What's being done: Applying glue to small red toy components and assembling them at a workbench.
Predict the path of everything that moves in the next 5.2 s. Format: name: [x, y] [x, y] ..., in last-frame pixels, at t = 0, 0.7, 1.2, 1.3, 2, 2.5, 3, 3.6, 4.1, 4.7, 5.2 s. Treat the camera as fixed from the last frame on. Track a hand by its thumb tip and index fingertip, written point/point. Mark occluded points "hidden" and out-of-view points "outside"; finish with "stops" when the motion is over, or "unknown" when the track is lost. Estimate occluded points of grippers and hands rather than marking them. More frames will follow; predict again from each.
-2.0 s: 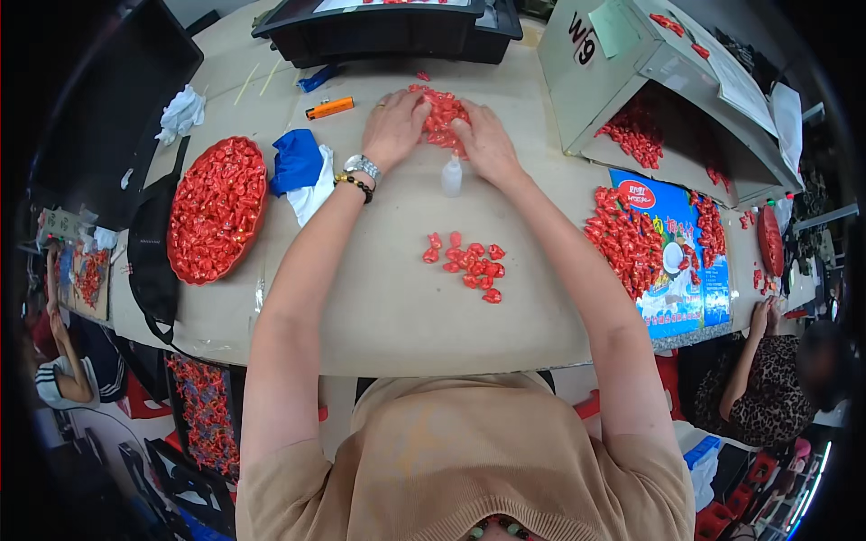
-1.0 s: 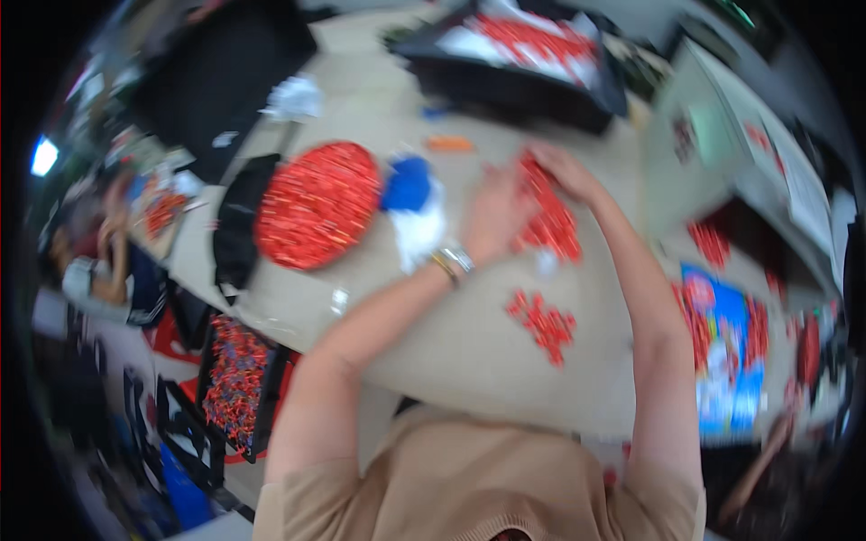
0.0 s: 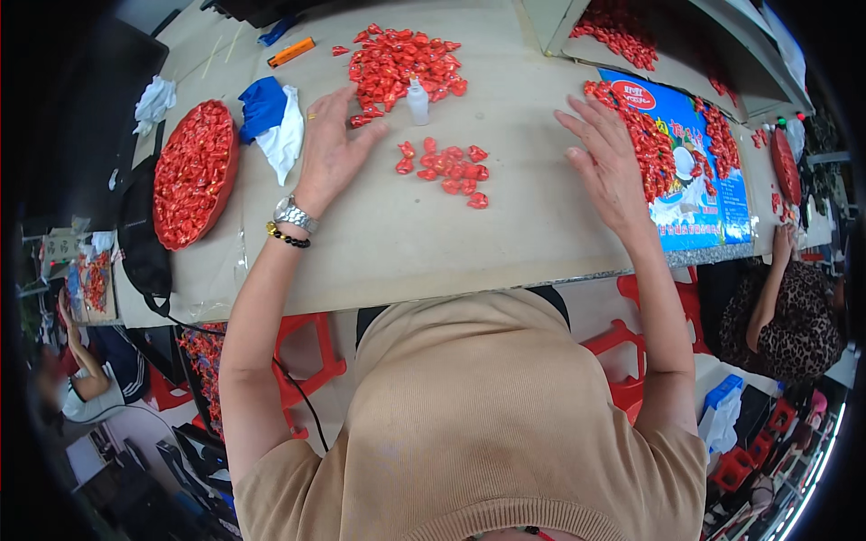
small white glue bottle with needle tip: [418, 103] [454, 103] [635, 322] [646, 360] [669, 445] [671, 354] [560, 162] [512, 161] [543, 163] [540, 172] [540, 172]
handful of red toy parts: hidden hidden hidden hidden [599, 299] [587, 284] [434, 217] [425, 224] [410, 230] [416, 224] [418, 224]
small red toy part with round rim: hidden hidden hidden hidden hidden hidden [466, 164] [459, 170] [430, 159] [434, 148] [440, 147]
left hand: [384, 126]/[355, 86] [409, 147]/[384, 95] [567, 273]/[556, 256] [574, 301]/[566, 283] [615, 305]/[601, 307] [598, 252]/[607, 264] [446, 161]/[463, 157] [438, 160]/[463, 154] [408, 160]/[430, 152] [417, 152]/[439, 142] [421, 151]/[443, 141]
right hand: [572, 148]/[566, 114] [452, 122]/[461, 97] [628, 330]/[637, 308] [643, 364]/[652, 346] [664, 446]/[683, 425] [665, 361]/[687, 331] [555, 176]/[561, 128] [461, 180]/[480, 136] [527, 182]/[553, 140] [532, 187]/[553, 155] [539, 184]/[552, 156]

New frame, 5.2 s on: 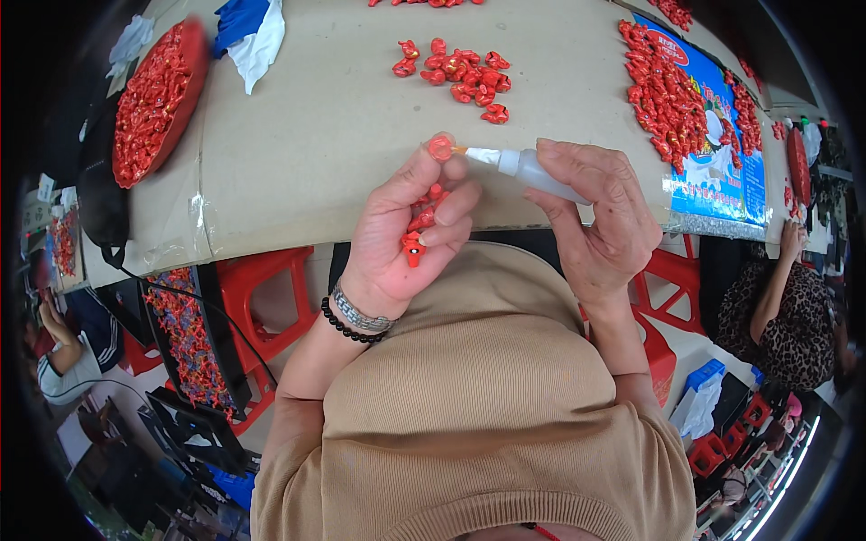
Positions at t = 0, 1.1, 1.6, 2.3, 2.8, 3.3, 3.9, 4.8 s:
left hand: [423, 150]/[445, 140] [421, 147]/[441, 142] [421, 150]/[445, 147] [426, 151]/[441, 137] [418, 145]/[430, 132] [406, 138]/[437, 141] [404, 138]/[441, 158] [395, 138]/[441, 157]
right hand: [540, 184]/[553, 156] [542, 184]/[562, 155] [539, 184]/[557, 156] [542, 184]/[562, 155] [542, 185]/[558, 157] [554, 187]/[571, 159] [537, 185]/[552, 157] [541, 187]/[555, 157]

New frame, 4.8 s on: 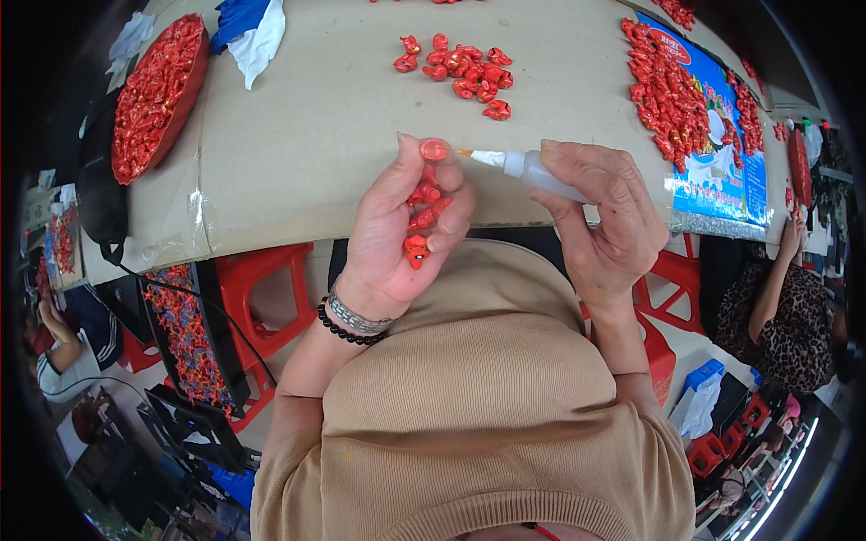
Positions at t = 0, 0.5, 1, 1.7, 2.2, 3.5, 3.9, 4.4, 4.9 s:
small white glue bottle with needle tip: [544, 172] [555, 169] [547, 169] [552, 167] [578, 139] [562, 140] [548, 153] [556, 152] [533, 153]
small red toy part with round rim: [433, 150] [437, 142] [443, 149] [428, 144] [426, 141] [443, 156] [448, 158] [444, 165] [440, 155]
small red and gold toy part: [497, 110] [497, 110] [497, 110] [497, 110] [497, 110] [493, 138] [489, 137] [479, 145] [465, 149]
left hand: [396, 136]/[441, 155] [416, 145]/[436, 136] [423, 151]/[441, 137] [411, 151]/[425, 131] [408, 148]/[429, 135] [422, 154]/[442, 149] [423, 152]/[448, 153] [406, 145]/[451, 166] [404, 142]/[445, 158]
right hand: [541, 185]/[556, 155] [542, 187]/[566, 153] [541, 181]/[553, 152] [538, 186]/[559, 150] [562, 158]/[580, 112] [499, 137]/[505, 122] [498, 141]/[499, 132] [486, 150]/[492, 140] [472, 152]/[482, 148]

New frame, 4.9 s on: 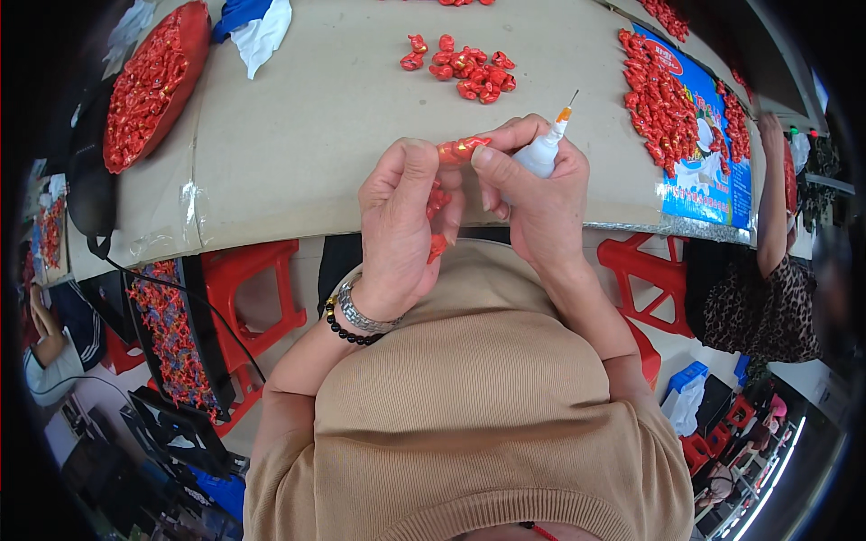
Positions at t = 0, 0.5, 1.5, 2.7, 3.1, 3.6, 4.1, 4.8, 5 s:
handful of red toy parts: [436, 206] [436, 208] [441, 211] [414, 180] [418, 182] [426, 188] [433, 195] [427, 176] [427, 175]
small red toy part with round rim: [447, 153] [450, 154] [468, 159] [461, 156] [466, 164] [469, 165] [473, 172] [473, 161] [473, 162]
small red and gold toy part: [471, 147] [468, 148] [485, 156] [495, 157] [485, 163] [481, 167] [483, 173] [492, 160] [488, 163]
left hand: [412, 138]/[449, 156] [422, 142]/[445, 169] [444, 140]/[453, 173] [450, 153]/[456, 155] [460, 162]/[462, 163] [464, 168]/[463, 169] [473, 175]/[464, 182] [462, 151]/[462, 166] [463, 150]/[465, 165]
right hand: [479, 150]/[487, 148] [475, 149]/[483, 154] [482, 160]/[494, 165] [499, 156]/[504, 152] [492, 162]/[500, 161] [483, 160]/[496, 164] [486, 168]/[501, 168] [496, 159]/[494, 150] [486, 168]/[490, 152]

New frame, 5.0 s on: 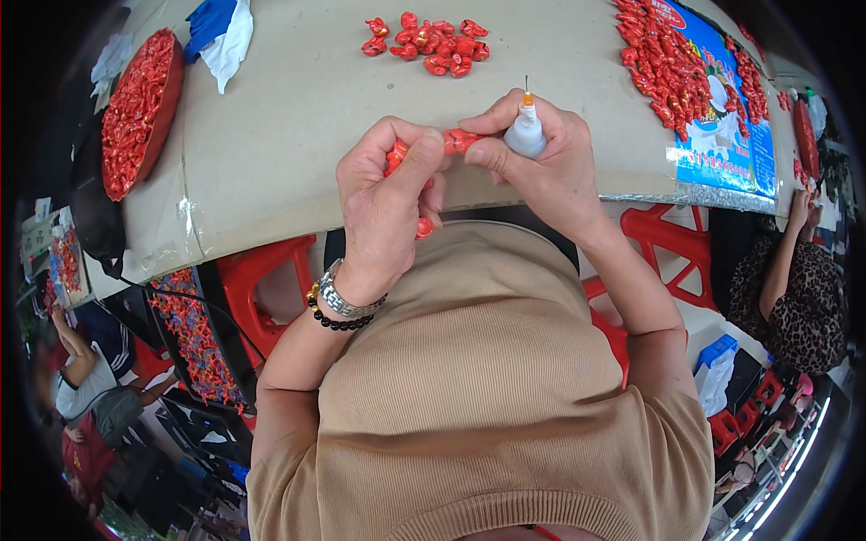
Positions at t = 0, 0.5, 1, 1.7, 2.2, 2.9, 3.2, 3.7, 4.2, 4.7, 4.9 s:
small white glue bottle with needle tip: [525, 133] [518, 141] [520, 135] [665, 93] [593, 117] [538, 139] [532, 138] [533, 139] stops
handful of red toy parts: [399, 162] [402, 162] [401, 167] [414, 184] [404, 191] [420, 195] [421, 197] [423, 198] [423, 197] [418, 192] [417, 192]
small red and gold toy part: [465, 141] [462, 145] [458, 135] [622, 74] hidden hidden hidden hidden hidden hidden hidden
small red toy part with round rim: hidden hidden hidden [425, 118] [420, 121] [419, 137] [422, 136] [425, 138] [424, 139] stops
left hand: [434, 131]/[441, 146] [438, 136]/[441, 155] [434, 130]/[443, 126] [401, 111]/[453, 101] [387, 118]/[440, 90] [377, 115]/[436, 145] [380, 114]/[439, 144] [383, 117]/[438, 148] [385, 117]/[437, 149] [383, 119]/[430, 144] [381, 119]/[429, 144]
right hand: [464, 147]/[467, 129] [462, 153]/[466, 140] [472, 138]/[470, 124] [637, 73]/[647, 71] [581, 128]/[586, 83] [539, 151]/[548, 121] [537, 151]/[543, 122] [539, 149]/[541, 121] [541, 150]/[542, 123] [544, 154]/[547, 127] [543, 156]/[549, 129]

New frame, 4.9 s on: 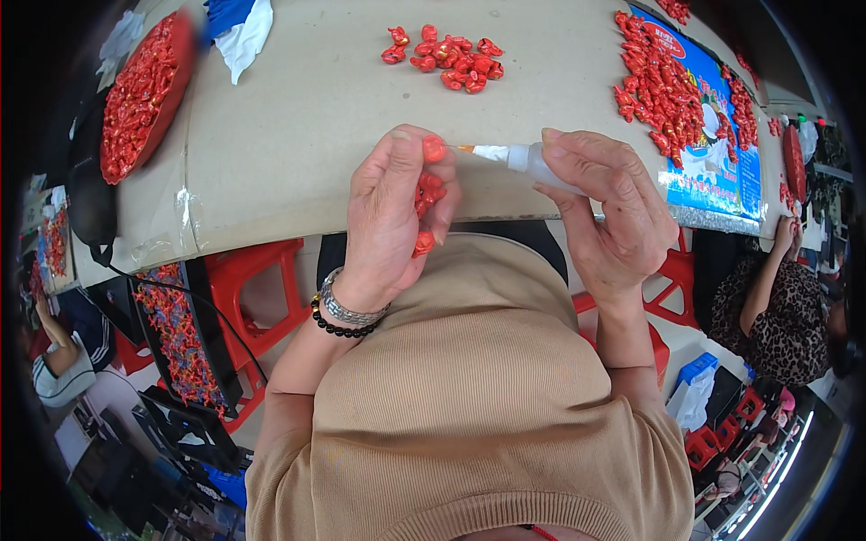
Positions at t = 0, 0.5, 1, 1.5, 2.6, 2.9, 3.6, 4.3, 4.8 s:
small white glue bottle with needle tip: [545, 164] [547, 163] [553, 163] [554, 162] [548, 162] [544, 163] [531, 168] [572, 103] [514, 61]
handful of red toy parts: [428, 200] [424, 197] [420, 205] [417, 221] [423, 205] stops
small red toy part with round rim: [433, 149] [433, 141] [436, 140] [433, 140] [420, 151] [415, 158] [422, 165] [422, 164] [416, 162]
left hand: [400, 127]/[441, 155] [403, 125]/[443, 135] [423, 139]/[437, 126] [428, 140]/[431, 122] [381, 121]/[434, 165] [379, 118]/[426, 176] [381, 121]/[425, 181] [379, 121]/[421, 182] [373, 121]/[421, 182]
right hand: [549, 175]/[559, 150] [551, 174]/[558, 150] [554, 174]/[563, 149] [555, 174]/[567, 148] [533, 180]/[553, 146] [531, 181]/[547, 148] [532, 182]/[535, 152] [550, 117]/[563, 79] [494, 74]/[503, 51]

